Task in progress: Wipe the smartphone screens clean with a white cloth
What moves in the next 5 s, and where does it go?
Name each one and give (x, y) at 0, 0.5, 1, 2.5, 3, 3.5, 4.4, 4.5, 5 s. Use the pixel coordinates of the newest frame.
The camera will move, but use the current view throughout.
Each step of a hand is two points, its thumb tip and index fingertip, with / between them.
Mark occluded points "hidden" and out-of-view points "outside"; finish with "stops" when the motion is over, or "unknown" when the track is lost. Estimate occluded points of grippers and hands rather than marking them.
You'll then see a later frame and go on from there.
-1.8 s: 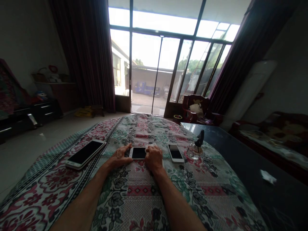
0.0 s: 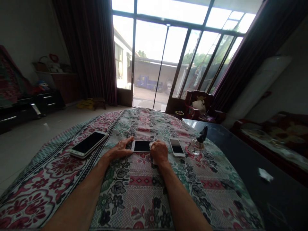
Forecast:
white cloth: (153, 145) (140, 143) (156, 141) (143, 144) (151, 140) (155, 141) (151, 142) (152, 141) (149, 145)
left hand: (131, 151)/(135, 138) (132, 151)/(134, 138) (132, 151)/(135, 138) (132, 151)/(135, 138) (132, 151)/(135, 137) (133, 153)/(137, 139) (140, 156)/(141, 137) stops
right hand: (154, 145)/(151, 148) (135, 152)/(131, 151) (153, 144)/(152, 142) (134, 151)/(134, 145) (147, 145)/(145, 143) (153, 143)/(152, 141) (152, 146)/(150, 140) (150, 147)/(149, 141) (145, 153)/(142, 148)

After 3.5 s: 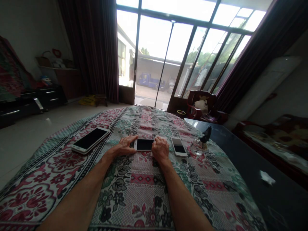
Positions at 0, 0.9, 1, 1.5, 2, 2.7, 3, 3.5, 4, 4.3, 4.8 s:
white smartphone: (146, 144) (146, 144) (147, 144) (149, 142) (148, 143) (149, 144) (150, 142) (149, 145) (149, 144) (148, 144) (152, 139)
white cloth: (157, 139) (153, 140) (154, 140) (151, 144) (155, 138) (153, 139) (152, 140) (152, 136) (153, 133) (153, 136) (145, 140)
left hand: (134, 151)/(139, 137) (142, 154)/(143, 135) (142, 154)/(143, 135) (141, 152)/(142, 137) (142, 151)/(144, 137) (143, 150)/(144, 141) (143, 151)/(145, 144) (144, 150)/(146, 145) (144, 147)/(145, 147) (142, 146)/(144, 146) (140, 147)/(141, 147)
right hand: (155, 142)/(154, 139) (153, 144)/(152, 139) (152, 146)/(150, 140) (146, 151)/(144, 146) (155, 141)/(151, 137) (154, 139)/(149, 135) (151, 147)/(145, 143) (152, 141)/(146, 138) (154, 139)/(149, 135) (150, 143)/(145, 138) (142, 146)/(137, 145)

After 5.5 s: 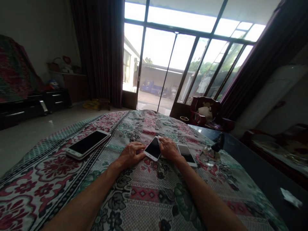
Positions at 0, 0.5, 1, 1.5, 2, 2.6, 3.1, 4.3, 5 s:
white cloth: (154, 145) (157, 144) (162, 174) (162, 160) (161, 140) (153, 153) (149, 148) (159, 161) (157, 165)
left hand: (145, 155)/(147, 150) (144, 160)/(148, 152) (143, 160)/(146, 153) (144, 159)/(147, 152) (144, 159)/(147, 153) (144, 159)/(144, 156) (145, 158)/(145, 155) (143, 158)/(143, 146) (144, 159)/(143, 146)
right hand: (161, 143)/(158, 139) (158, 147)/(154, 144) (151, 157)/(148, 162) (155, 144)/(151, 145) (155, 149)/(150, 143) (153, 149)/(149, 148) (150, 149)/(148, 149) (155, 146)/(153, 149) (150, 149)/(145, 150)

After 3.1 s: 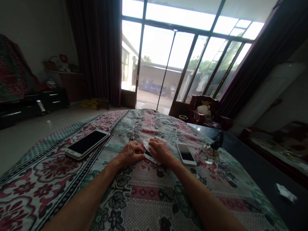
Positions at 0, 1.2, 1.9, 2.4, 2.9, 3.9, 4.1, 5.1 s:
white smartphone: (152, 152) (152, 149) (156, 147) (153, 148) (156, 148) (154, 147) stops
white cloth: (149, 147) (159, 160) (157, 163) (162, 160) (146, 148) (149, 145) (144, 145) (141, 152)
left hand: (145, 156)/(145, 154) (143, 156)/(143, 144) (144, 157)/(143, 145) (142, 157)/(142, 144) (141, 155)/(142, 144) (142, 155)/(141, 145) (139, 154)/(141, 145) (136, 152)/(139, 145)
right hand: (150, 147)/(148, 148) (155, 145)/(153, 147) (149, 148)/(144, 148) (159, 146)/(154, 148) (145, 155)/(139, 153) (149, 152)/(145, 147) (144, 148)/(140, 145) (141, 154)/(137, 151)

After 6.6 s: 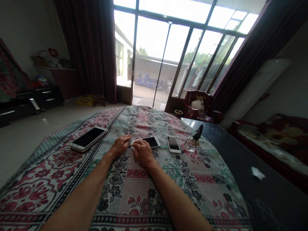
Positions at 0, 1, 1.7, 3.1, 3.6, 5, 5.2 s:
white cloth: (137, 142) (144, 143) (136, 141) (151, 144) (140, 141) (158, 146) (157, 145)
left hand: (128, 142)/(133, 139) (134, 150)/(137, 134) (131, 150)/(133, 134) (133, 150)/(135, 135) stops
right hand: (135, 148)/(131, 147) (144, 147)/(139, 143) (135, 145)/(131, 141) (151, 143)/(149, 143) (136, 148)/(131, 143) (156, 151)/(153, 145) (155, 151)/(152, 145)

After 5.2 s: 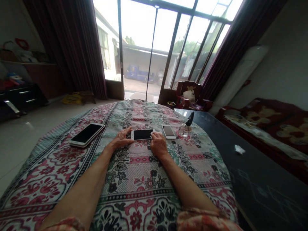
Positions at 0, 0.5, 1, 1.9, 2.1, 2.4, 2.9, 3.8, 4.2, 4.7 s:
white cloth: (154, 134) (153, 134) (152, 133) (153, 131) (154, 130) (144, 132) (151, 130) (153, 131) (150, 130) (146, 130)
right hand: (153, 140)/(150, 134) (152, 140)/(150, 134) (145, 139)/(143, 134) (147, 133)/(145, 130) (149, 133)/(147, 129) (137, 138)/(134, 134) (143, 134)/(141, 130) (147, 134)/(144, 130) (146, 134)/(142, 130) (143, 135)/(139, 132)

